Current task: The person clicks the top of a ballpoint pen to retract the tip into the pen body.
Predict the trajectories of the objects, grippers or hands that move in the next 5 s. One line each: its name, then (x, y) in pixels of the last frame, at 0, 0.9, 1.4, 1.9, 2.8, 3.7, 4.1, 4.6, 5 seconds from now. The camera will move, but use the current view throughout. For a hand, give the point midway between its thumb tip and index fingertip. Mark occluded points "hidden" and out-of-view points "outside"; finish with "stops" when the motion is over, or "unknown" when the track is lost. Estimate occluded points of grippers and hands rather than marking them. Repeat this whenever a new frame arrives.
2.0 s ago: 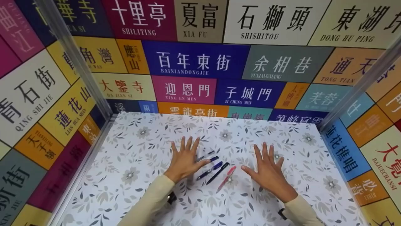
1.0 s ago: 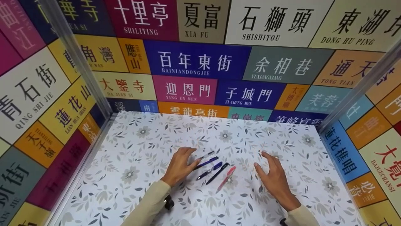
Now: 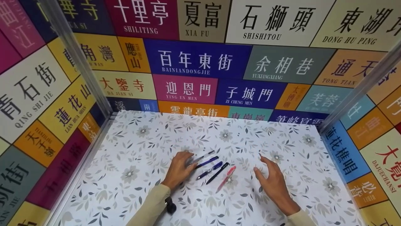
clear gray ballpoint pen: (202, 157) (202, 157) (202, 157) (202, 157) (200, 156) (206, 158) (210, 158) (216, 160) (221, 163)
left hand: (199, 156) (199, 158) (199, 158) (200, 157) (200, 156) (204, 158) (207, 159) (213, 161) (217, 163)
right hand: (262, 160) (262, 163) (261, 164) (261, 165) (264, 164) (261, 163) (258, 163) (253, 163) (249, 161)

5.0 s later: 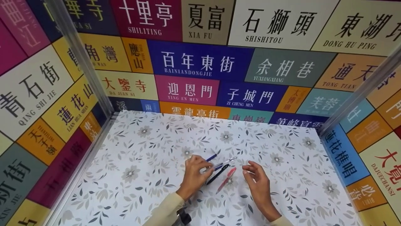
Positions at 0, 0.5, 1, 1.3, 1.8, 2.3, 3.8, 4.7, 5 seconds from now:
clear gray ballpoint pen: (222, 164) (226, 165) (229, 165) (229, 166) (230, 167) (232, 169) (232, 175) stops
left hand: (218, 164) (221, 166) (224, 167) (225, 168) (226, 170) (229, 173) (233, 181) stops
right hand: (249, 163) (245, 161) (243, 159) (243, 159) (242, 160) (240, 160) (240, 164) stops

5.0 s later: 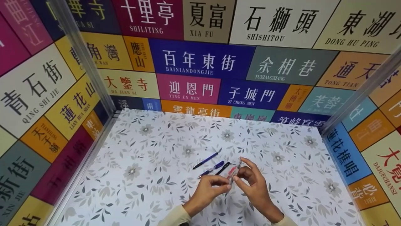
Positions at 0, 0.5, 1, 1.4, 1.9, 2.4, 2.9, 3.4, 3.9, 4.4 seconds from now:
clear gray ballpoint pen: (233, 176) (233, 176) (233, 175) (232, 173) (226, 173) (215, 168) (204, 163) (196, 161) (188, 159) (185, 158)
left hand: (235, 181) (235, 182) (235, 182) (232, 180) (226, 178) (215, 173) (204, 169) (196, 165) (188, 162) (186, 160)
right hand: (241, 164) (240, 164) (241, 163) (242, 162) (242, 164) (247, 166) (253, 169) (254, 171) stops

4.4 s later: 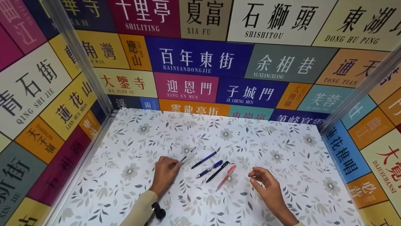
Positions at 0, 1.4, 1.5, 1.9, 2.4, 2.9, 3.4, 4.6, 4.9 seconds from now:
left hand: (184, 160) (181, 155) (181, 155) (187, 156) (200, 163) stops
right hand: (255, 170) (254, 171) (254, 171) (256, 172) (257, 174) (259, 174) stops

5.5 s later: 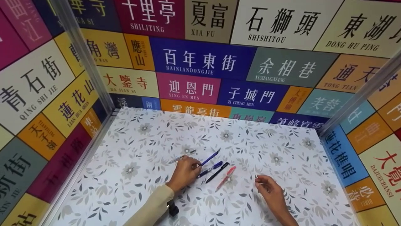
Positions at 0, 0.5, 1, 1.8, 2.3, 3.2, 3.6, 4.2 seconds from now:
solid purple-blue ballpoint pen: (206, 161) (208, 163) (211, 165) (213, 168) (218, 170) (227, 175) (230, 178) (232, 179)
left hand: (205, 163) (207, 164) (209, 166) (212, 169) (217, 172) (225, 177) (228, 180) (231, 181)
right hand: (260, 177) (260, 176) (258, 176) (255, 177) (252, 178) (247, 176) stops

